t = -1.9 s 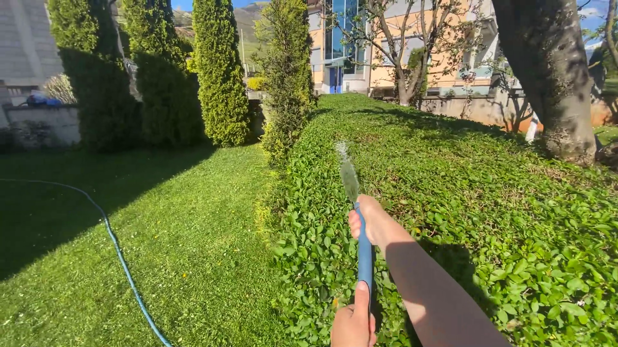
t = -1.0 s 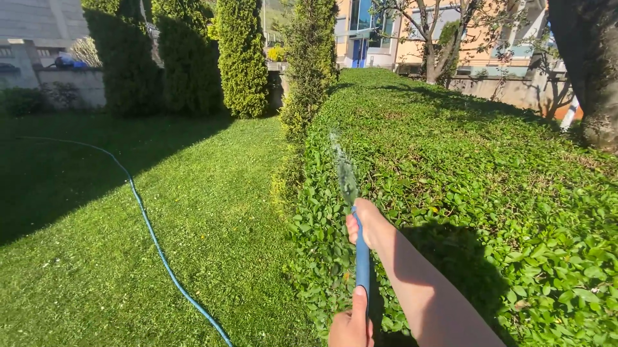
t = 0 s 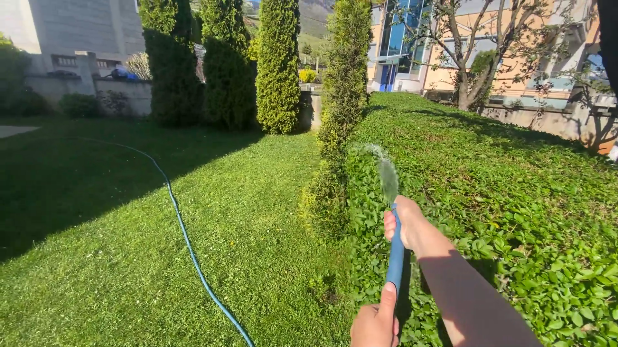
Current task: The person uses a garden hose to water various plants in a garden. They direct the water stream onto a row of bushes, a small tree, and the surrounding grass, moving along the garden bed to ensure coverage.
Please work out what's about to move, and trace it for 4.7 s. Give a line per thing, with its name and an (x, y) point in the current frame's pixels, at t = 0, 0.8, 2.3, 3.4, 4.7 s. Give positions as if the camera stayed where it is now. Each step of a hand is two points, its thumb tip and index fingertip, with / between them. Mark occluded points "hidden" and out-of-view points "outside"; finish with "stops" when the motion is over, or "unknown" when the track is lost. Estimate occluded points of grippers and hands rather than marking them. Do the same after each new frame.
blue garden hose: (396, 258) (322, 273) outside outside outside
left hand: (389, 279)/(399, 333) (300, 287)/(290, 326) outside outside outside
right hand: (397, 203)/(391, 209) (346, 229)/(335, 239) (341, 322)/(330, 326) outside outside

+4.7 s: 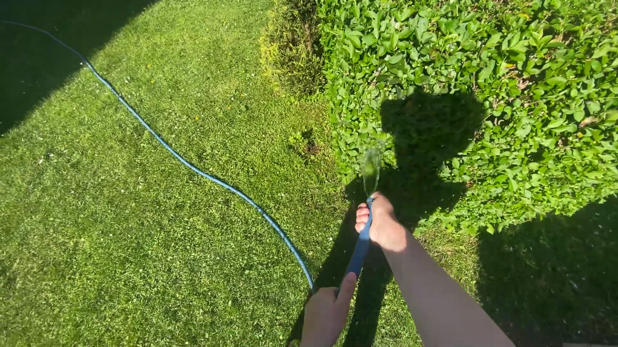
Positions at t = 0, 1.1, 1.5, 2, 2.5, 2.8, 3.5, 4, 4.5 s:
blue garden hose: (360, 251) (279, 210) (283, 197) (291, 175) (289, 112) (292, 99) (286, 85) (267, 35) (267, 49)
left hand: (352, 276)/(344, 314) (265, 225)/(255, 257) (272, 214)/(260, 243) (282, 186)/(269, 210) (277, 121)/(270, 146) (282, 109)/(272, 131) (279, 97)/(274, 122) (252, 43)/(246, 67) (251, 54)/(244, 78)
right hand: (370, 200)/(367, 206) (300, 167)/(290, 174) (299, 161)/(291, 164) (310, 142)/(299, 145) (309, 79)/(299, 83) (313, 64)/(301, 70) (302, 49)/(291, 53) outside/(279, 5) (292, 18)/(281, 23)

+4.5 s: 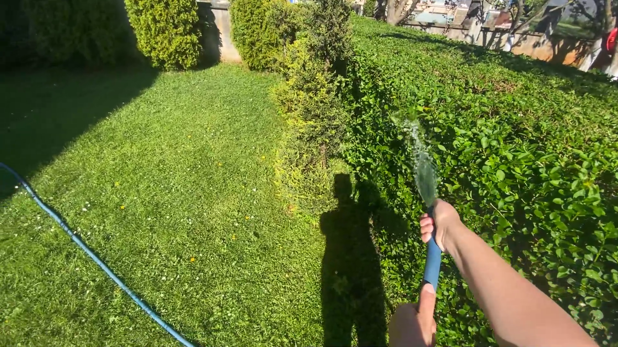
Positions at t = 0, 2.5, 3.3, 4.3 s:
blue garden hose: (433, 260) outside outside outside
right hand: (432, 201)/(429, 213) outside outside outside

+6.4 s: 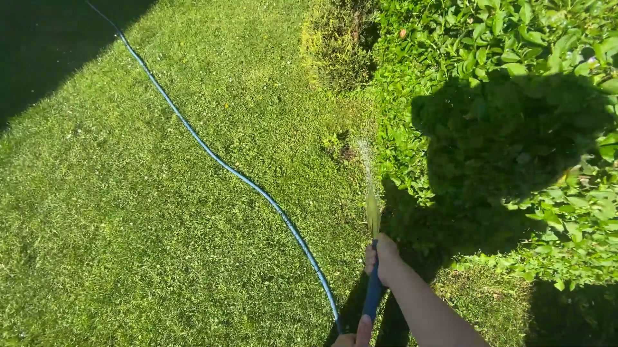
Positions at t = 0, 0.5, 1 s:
blue garden hose: (374, 289) (347, 306) (342, 295)
right hand: (377, 237)/(371, 247) (366, 258)/(351, 268) (359, 248)/(347, 254)

